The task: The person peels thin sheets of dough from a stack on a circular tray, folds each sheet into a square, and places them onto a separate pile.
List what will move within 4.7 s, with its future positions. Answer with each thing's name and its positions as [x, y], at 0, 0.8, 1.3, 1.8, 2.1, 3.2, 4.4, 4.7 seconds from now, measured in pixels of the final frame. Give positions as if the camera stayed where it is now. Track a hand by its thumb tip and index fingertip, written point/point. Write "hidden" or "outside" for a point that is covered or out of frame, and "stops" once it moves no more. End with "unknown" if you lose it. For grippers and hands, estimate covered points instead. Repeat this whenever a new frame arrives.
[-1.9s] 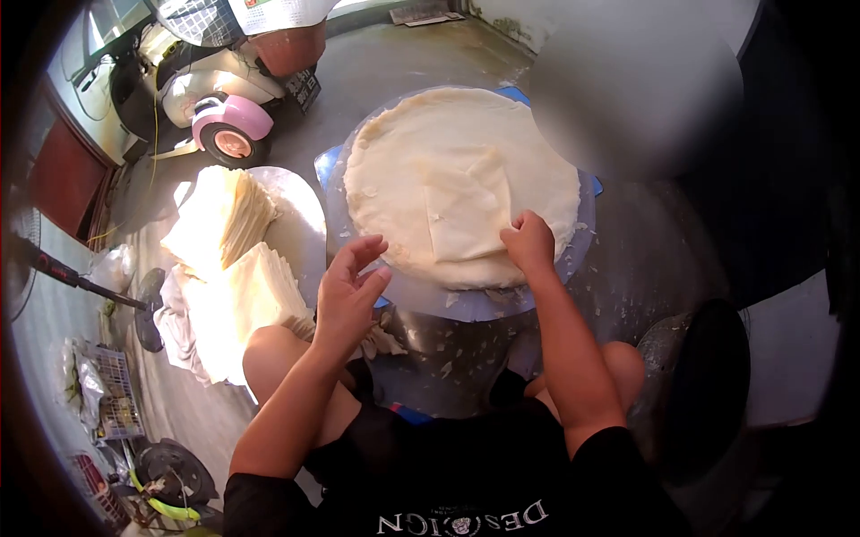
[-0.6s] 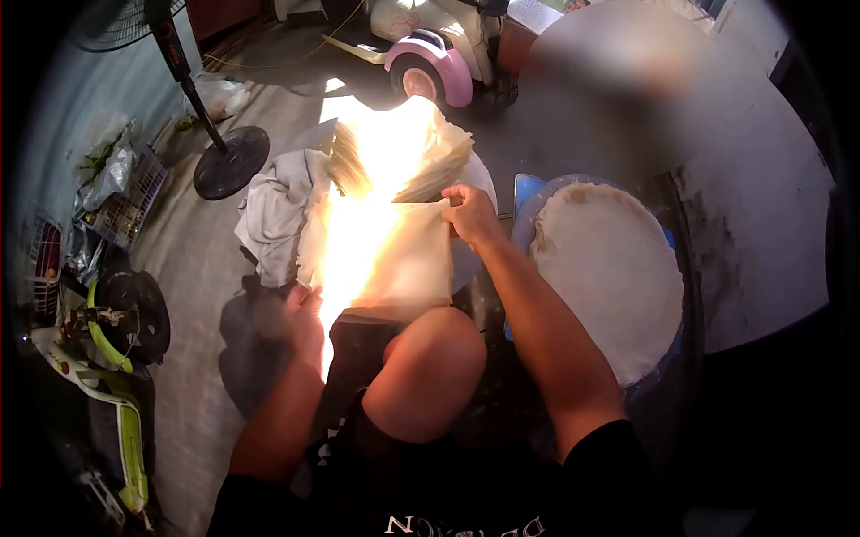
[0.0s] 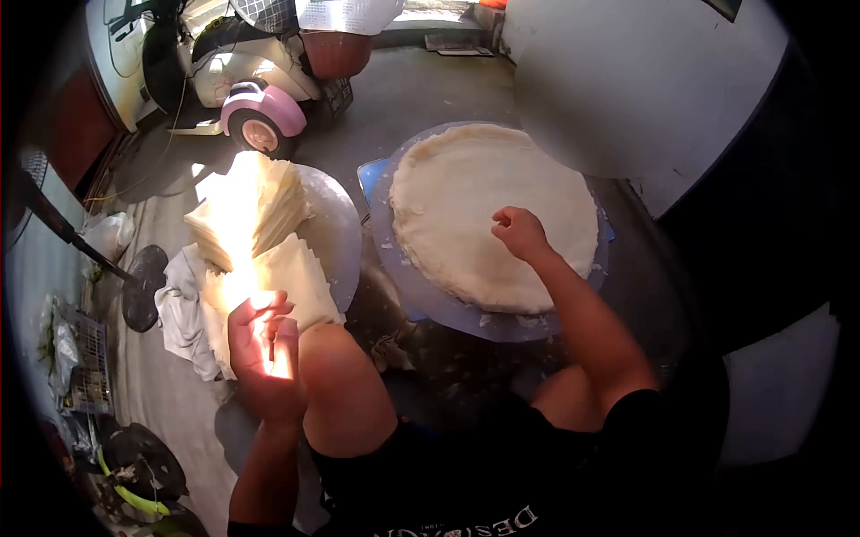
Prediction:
thin dough sheet: [484, 212] [484, 212] [484, 212] [494, 218] [494, 218] [491, 219] [470, 202] [444, 262]
left hand: [287, 325]/[269, 299] [505, 229]/[506, 222] [503, 240]/[506, 237] unknown
right hand: [494, 231]/[495, 221] [590, 244]/[597, 238] [586, 244]/[590, 243] [586, 233]/[589, 235] [575, 222]/[578, 225] [580, 207]/[585, 212] [503, 215]/[490, 206] [513, 315]/[488, 301]

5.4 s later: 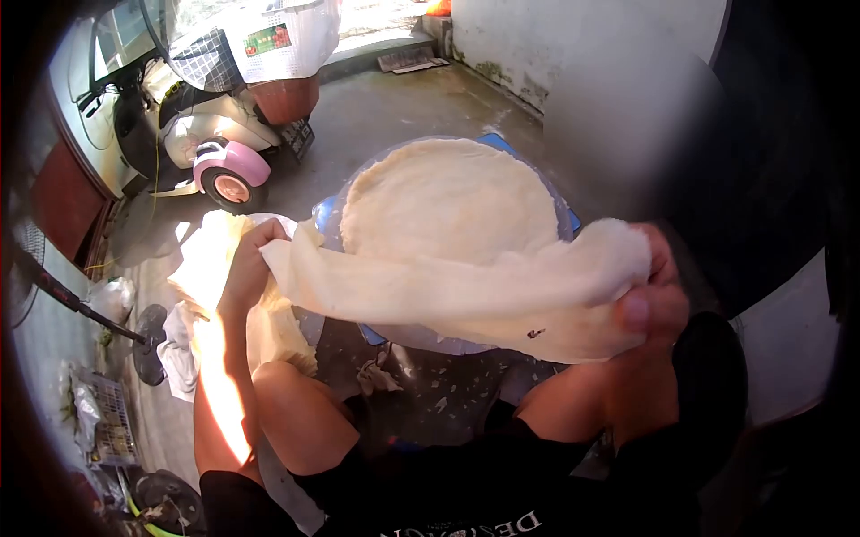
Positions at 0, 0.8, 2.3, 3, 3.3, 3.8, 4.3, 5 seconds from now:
thin dough sheet: [450, 293] [461, 169] [446, 238] [452, 171] [451, 250] [453, 251] [458, 257] [464, 249]
left hand: [295, 246]/[285, 250] [326, 191]/[317, 172] [334, 262]/[328, 238] [313, 190]/[310, 175] [348, 276]/[344, 259] [346, 276]/[340, 263] [348, 293]/[342, 280] [430, 213]/[428, 208]
right hand: [624, 311]/[577, 267] [602, 169]/[596, 161] [564, 232]/[566, 208] [593, 167]/[595, 150] [561, 256]/[564, 243] [566, 265]/[569, 260] [568, 282]/[568, 282] [561, 274]/[565, 278]

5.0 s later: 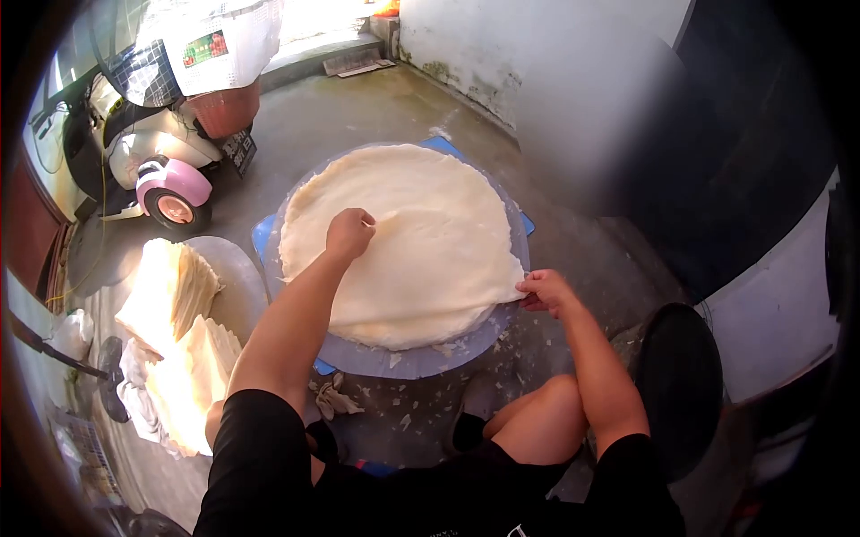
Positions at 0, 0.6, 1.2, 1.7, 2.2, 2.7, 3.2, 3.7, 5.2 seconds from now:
thin dough sheet: [410, 266] [394, 274] [376, 277] [376, 277] [371, 281] [372, 278] [414, 276] [411, 274] [410, 263]
left hand: [372, 229]/[370, 223] [444, 312]/[444, 278] [454, 340]/[459, 312] [440, 334]/[436, 313] [361, 326]/[357, 325] [298, 310]/[300, 322] [379, 269]/[367, 279] [411, 305]/[409, 294] [406, 336]/[400, 319]
right hand: [517, 283]/[522, 287] [517, 276]/[517, 272] [406, 280]/[404, 275] [438, 242]/[440, 229] [414, 263]/[433, 227] [402, 290]/[415, 254] [380, 355]/[390, 317] [425, 327]/[424, 322] [442, 282]/[448, 277]

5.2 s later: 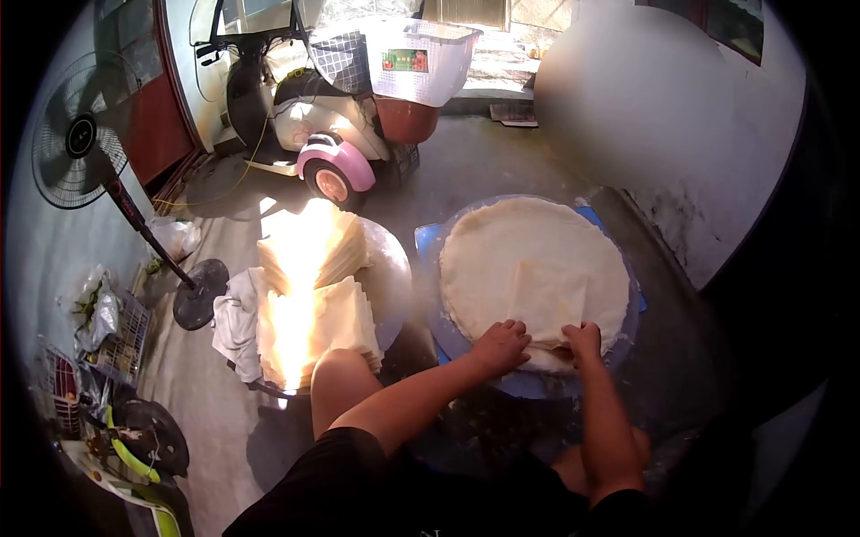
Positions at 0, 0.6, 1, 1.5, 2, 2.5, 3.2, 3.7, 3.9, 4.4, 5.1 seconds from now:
thin dough sheet: [550, 301] [423, 264] [281, 310] [307, 325] [321, 316] stops
thin dough sheet with holes: [531, 248] [531, 248] [531, 248] [531, 248] [531, 248] [531, 248] [531, 248] [528, 290] [528, 289] stops
left hand: [525, 358]/[526, 343] [427, 298]/[467, 303] [317, 331]/[324, 325] [345, 343]/[359, 345] [310, 376]/[288, 344] [468, 321]/[480, 287] [505, 334]/[514, 315] [498, 338]/[509, 318] [498, 339]/[508, 320] [497, 341]/[507, 324] [499, 329]/[509, 310]
right hand: [566, 326]/[570, 324] [435, 225]/[420, 218] [318, 262]/[316, 259] [342, 284]/[345, 269] [474, 297]/[475, 278] [610, 315]/[619, 307] [622, 314]/[626, 315] [617, 316]/[622, 313] [613, 307]/[619, 303] [609, 304]/[612, 304] [561, 249]/[565, 236]

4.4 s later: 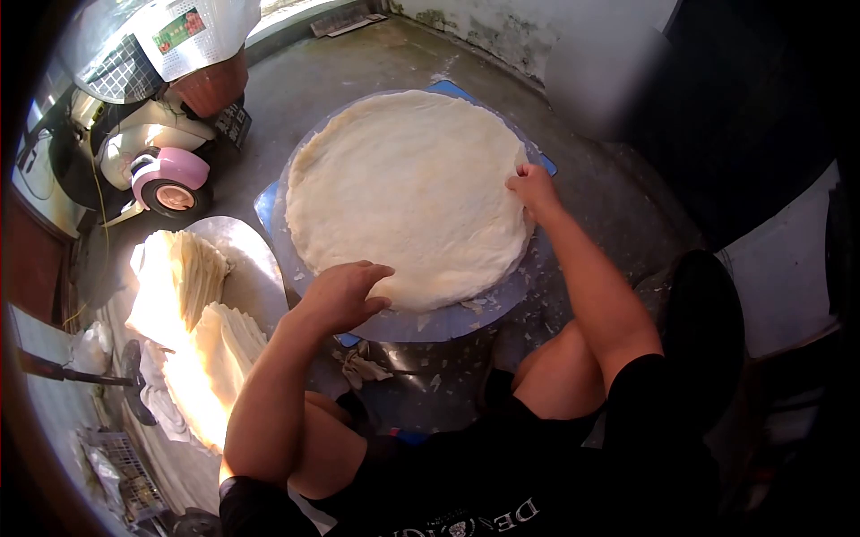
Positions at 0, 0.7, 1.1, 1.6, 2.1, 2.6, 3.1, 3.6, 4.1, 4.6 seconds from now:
thin dough sheet with holes: [407, 199] [407, 199] [363, 174] [341, 272] [360, 315] [367, 264] [480, 195] [480, 180] [444, 178] [402, 249]
left hand: [384, 302]/[388, 272] [381, 284]/[382, 254] [342, 231]/[343, 219] [272, 199]/[274, 185] [299, 259]/[325, 235] [258, 202]/[250, 194] [438, 7]/outside outside [295, 109]/[287, 93] [365, 336]/[357, 317]
right hand: [510, 183]/[514, 181] [416, 149]/[417, 129] [336, 217]/[319, 182] [346, 391]/[295, 375] [391, 455]/[336, 453] [506, 278]/[462, 246] [618, 185]/[598, 147] [687, 97]/[671, 75] [382, 300]/[360, 288] [500, 213]/[488, 199]

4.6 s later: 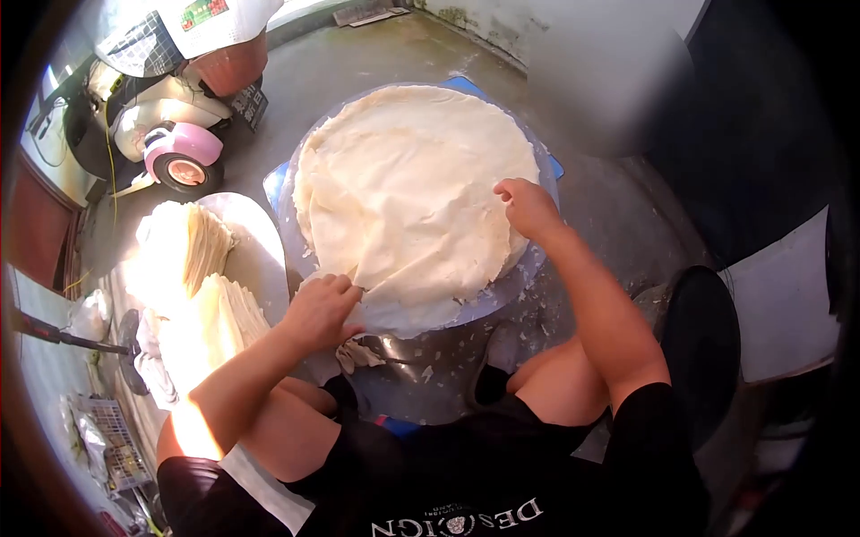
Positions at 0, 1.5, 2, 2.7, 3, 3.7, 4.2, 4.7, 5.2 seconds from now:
thin dough sheet with holes: [403, 235] [390, 110] [411, 232] [421, 205] [425, 200] [431, 206] [413, 207] [394, 209] [391, 210]
left hand: [359, 317]/[353, 297] [215, 36]/[222, 34] [305, 304]/[313, 293] [316, 183]/[314, 183] [332, 230]/[328, 206] [326, 252]/[324, 237] [493, 285]/[496, 255] [486, 279]/[484, 256] [440, 274]/[430, 251]
right hand: [503, 208]/[493, 194] outside [573, 212]/[570, 205] [548, 173]/[548, 185] [534, 197]/[540, 201] [552, 229]/[557, 229] [524, 173]/[522, 168] [414, 209]/[422, 211] [442, 191]/[449, 161]

